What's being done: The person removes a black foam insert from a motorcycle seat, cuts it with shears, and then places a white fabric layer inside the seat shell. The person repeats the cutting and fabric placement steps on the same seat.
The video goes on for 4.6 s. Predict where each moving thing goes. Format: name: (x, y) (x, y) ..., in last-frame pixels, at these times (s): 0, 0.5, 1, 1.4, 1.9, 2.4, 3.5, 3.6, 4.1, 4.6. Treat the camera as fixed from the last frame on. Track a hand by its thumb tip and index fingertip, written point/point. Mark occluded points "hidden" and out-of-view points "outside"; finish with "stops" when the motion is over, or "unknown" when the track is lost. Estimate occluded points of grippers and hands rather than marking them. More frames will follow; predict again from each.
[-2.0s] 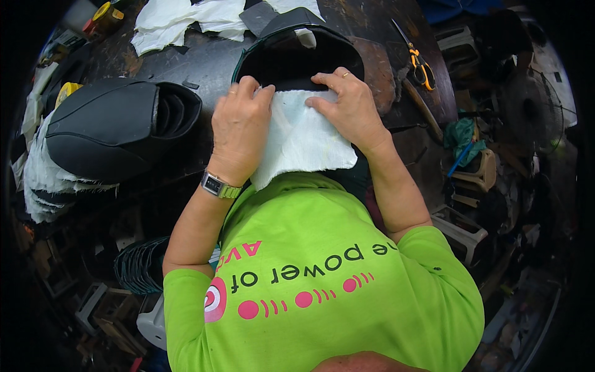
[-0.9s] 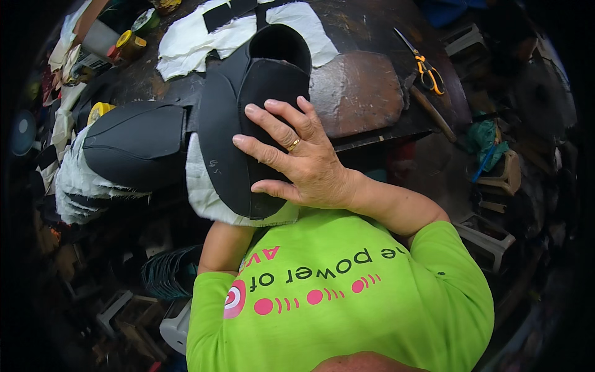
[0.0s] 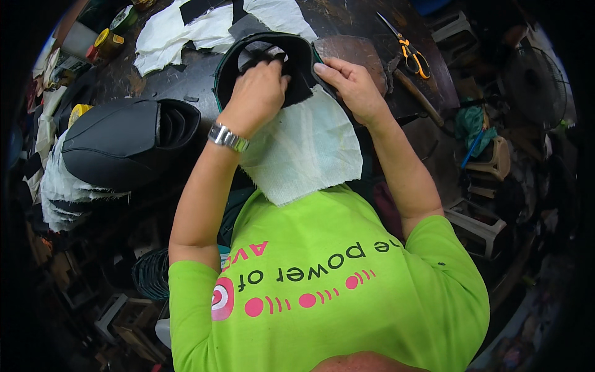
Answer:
black leather shell with teal lining: (270, 70) (274, 75) (275, 76) (278, 79) (275, 80) (279, 77) (270, 80) (264, 72) (282, 68) (285, 69)
white fabric lining: (302, 149) (305, 147) (305, 147) (307, 158) (300, 161) (300, 151) (296, 152) (299, 153) (297, 136) (299, 154)
left hand: (287, 78)/(278, 68) (274, 66)/(276, 58) (273, 68)/(272, 61) (287, 103)/(280, 87) (288, 107)/(276, 89) (282, 101)/(270, 68) (251, 101)/(257, 68) (277, 112)/(286, 79) (235, 98)/(231, 76) (267, 141)/(256, 124)
right hand: (315, 68)/(307, 67) (311, 68)/(310, 71) (309, 72)/(311, 74) (312, 108)/(348, 108) (318, 128)/(327, 129) (296, 106)/(308, 83) (286, 94)/(296, 81) (288, 97)/(296, 86) (326, 107)/(330, 90) (318, 113)/(322, 92)

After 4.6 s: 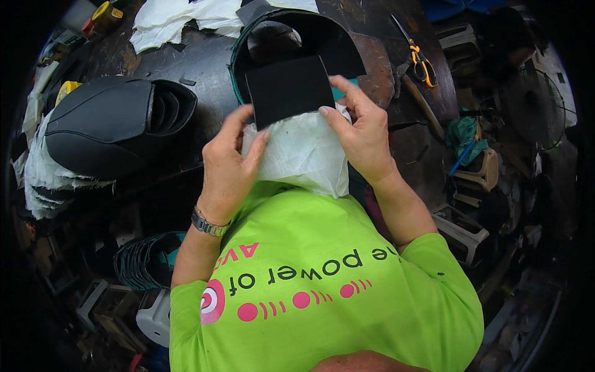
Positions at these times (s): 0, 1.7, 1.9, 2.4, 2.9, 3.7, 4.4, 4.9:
black leather shell with teal lining: (294, 60) (297, 46) (299, 46) (296, 48) (230, 119) (297, 55) (305, 61) (307, 62)
white fabric lining: (299, 151) (313, 125) (320, 120) (310, 127) (216, 224) (304, 132) (306, 140) (304, 137)
left hand: (267, 134)/(256, 115) (290, 94)/(286, 81) (297, 83)/(304, 65) (305, 73)/(303, 63) (224, 99)/(262, 68) (307, 72)/(305, 50) (309, 116)/(327, 82) unknown
right hand: (322, 110)/(330, 89) (322, 68)/(327, 56) (345, 62)/(353, 60) (337, 72)/(332, 66) (237, 190)/(217, 168) (369, 70)/(374, 37) (361, 79)/(349, 70) (369, 105)/(348, 82)

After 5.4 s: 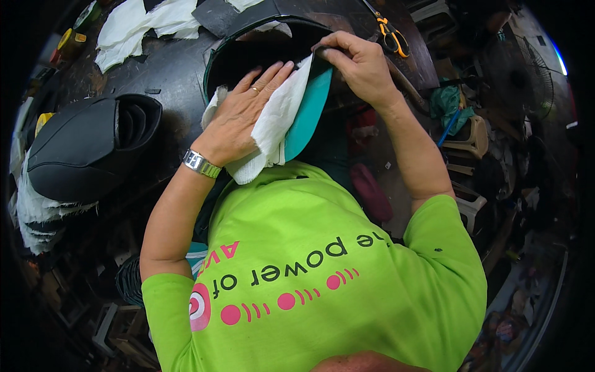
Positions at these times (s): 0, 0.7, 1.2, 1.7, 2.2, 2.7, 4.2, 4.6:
black leather shell with teal lining: (268, 51) (270, 51) (276, 52) (284, 45) (283, 44) (283, 42) (277, 50) (278, 50)
white fabric lining: (273, 123) (278, 131) (282, 130) (289, 137) (293, 134) (296, 132) (289, 131) (291, 133)
left hand: (284, 119)/(296, 73) (285, 124)/(298, 88) (282, 136)/(304, 103) (296, 106)/(318, 74) (298, 102)/(320, 69) (303, 102)/(316, 69) (289, 129)/(320, 100) (296, 136)/(322, 102)
right hand: (324, 52)/(318, 46) (327, 64)/(315, 53) (320, 55)/(323, 43) (320, 85)/(345, 77) (327, 87)/(341, 86) (332, 68)/(338, 62) (326, 82)/(317, 75) (328, 100)/(317, 81)

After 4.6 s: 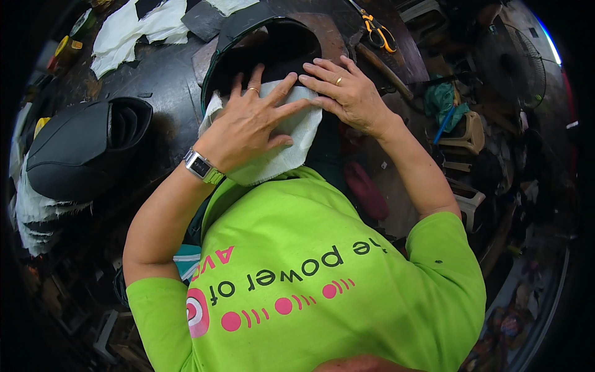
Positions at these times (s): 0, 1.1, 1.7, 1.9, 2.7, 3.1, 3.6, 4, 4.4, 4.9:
black leather shell with teal lining: (264, 51) (265, 44) (265, 46) (266, 48) (259, 46) (257, 46) stops
white fabric lining: (279, 132) (320, 82) (325, 78) (328, 76) (322, 65) (321, 67) (319, 64) (320, 64) (318, 69) (312, 77)
left hand: (284, 135)/(308, 99) (250, 116)/(254, 104) (245, 117)/(247, 111) (247, 117)/(246, 115) (240, 107)/(247, 97) (248, 96)/(236, 79) (256, 98)/(248, 89) (259, 107)/(257, 100) (231, 77)/(220, 78) (244, 82)/(231, 73)
right hand: (315, 98)/(303, 79) (267, 129)/(266, 94) (274, 95)/(270, 86) (275, 92)/(271, 85) (268, 80)/(267, 74) (268, 82)/(265, 75) (270, 80)/(267, 73) (269, 78)/(266, 73) (262, 109)/(263, 86) (261, 155)/(245, 124)

